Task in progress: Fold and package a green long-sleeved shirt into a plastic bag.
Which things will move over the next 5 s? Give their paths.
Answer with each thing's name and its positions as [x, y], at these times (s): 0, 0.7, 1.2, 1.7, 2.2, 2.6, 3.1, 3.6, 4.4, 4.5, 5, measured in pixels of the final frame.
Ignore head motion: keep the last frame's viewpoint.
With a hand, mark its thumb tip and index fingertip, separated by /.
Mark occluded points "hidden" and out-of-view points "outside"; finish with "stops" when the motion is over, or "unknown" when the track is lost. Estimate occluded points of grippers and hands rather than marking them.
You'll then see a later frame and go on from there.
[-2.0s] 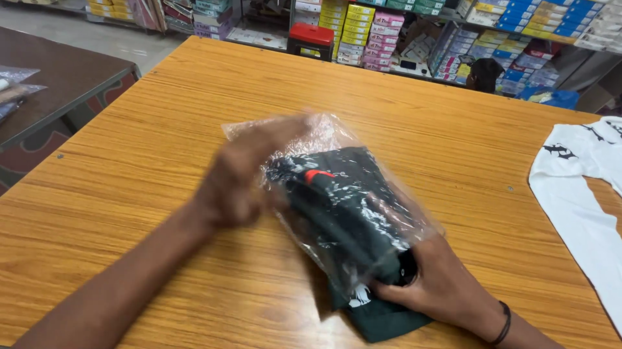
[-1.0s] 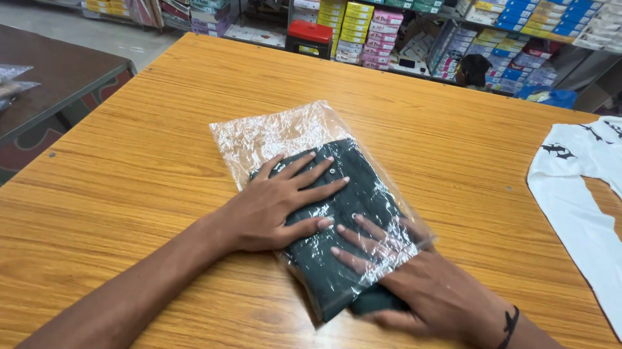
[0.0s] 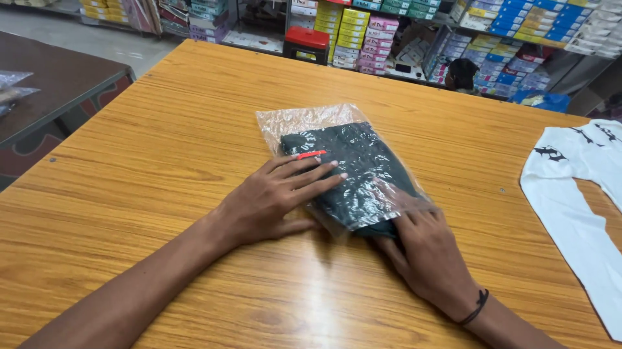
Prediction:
folded dark green shirt: [352, 176] [404, 181] [413, 166] [389, 194] [384, 245] [355, 219] [332, 237] [334, 224] [337, 237] [335, 240] [330, 232]
clear plastic bag: [340, 167] [363, 170] [413, 173] [400, 172] [400, 256] [369, 231] [342, 238] [340, 224] [337, 250] [335, 252] [326, 246]
left hand: [320, 238]/[344, 177] [306, 150]/[314, 100] [315, 47]/[358, 50] outside/[359, 16] [384, 296]/[389, 239] [318, 236]/[322, 193] [320, 220]/[321, 175] [319, 208]/[313, 167] [300, 191]/[301, 163] [310, 211]/[316, 169] [310, 217]/[310, 156]
right hand: [379, 239]/[382, 194] [442, 206]/[455, 176] [532, 137]/[506, 162] [519, 111]/[522, 93] [515, 192]/[493, 169] [411, 263]/[399, 214] [355, 236]/[355, 186] [368, 223]/[370, 177] [394, 230]/[382, 198] [377, 241]/[365, 196] [374, 240]/[364, 197]

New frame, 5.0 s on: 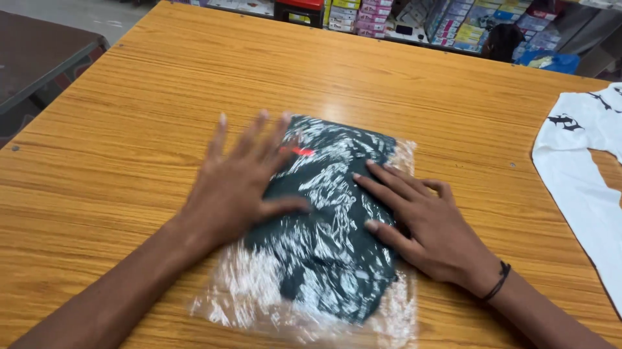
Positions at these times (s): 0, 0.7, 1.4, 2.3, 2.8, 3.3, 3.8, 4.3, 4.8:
folded dark green shirt: [326, 215] [331, 203] [353, 235] [359, 227] [364, 243] [355, 269] [349, 265] [392, 72] [344, 216]
clear plastic bag: [321, 231] [315, 193] [351, 222] [356, 216] [359, 222] [351, 243] [347, 244] [392, 94] [344, 222]
left hand: [303, 198]/[302, 131] [289, 227]/[293, 177] [311, 235]/[308, 217] [294, 181]/[294, 143] [290, 182]/[296, 148] [287, 165]/[296, 166] [285, 147]/[277, 123] [286, 141]/[284, 135] [267, 330]/[270, 308]
right hand: [374, 222]/[362, 175] [391, 212]/[390, 202] [394, 215]/[365, 190] [411, 176]/[426, 144] [434, 168]/[451, 133] [410, 181]/[392, 181] [404, 174]/[394, 165] [488, 161]/[488, 147] [434, 325]/[426, 305]

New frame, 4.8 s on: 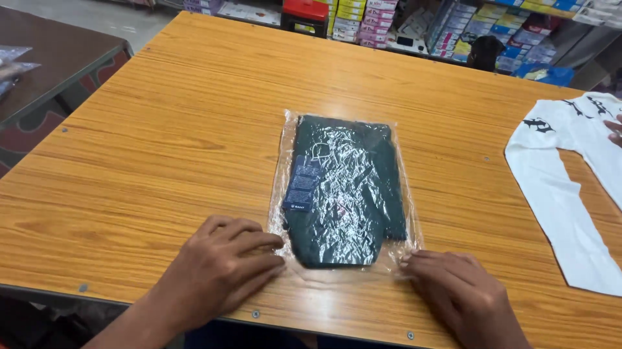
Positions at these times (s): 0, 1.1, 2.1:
folded dark green shirt: [342, 189] [350, 193] [146, 147]
clear plastic bag: [342, 194] [350, 196] [138, 160]
left hand: [276, 276]/[278, 260] [276, 250]/[302, 215] [112, 169]/[124, 151]
right hand: [418, 282]/[411, 265] [421, 273]/[406, 238] outside

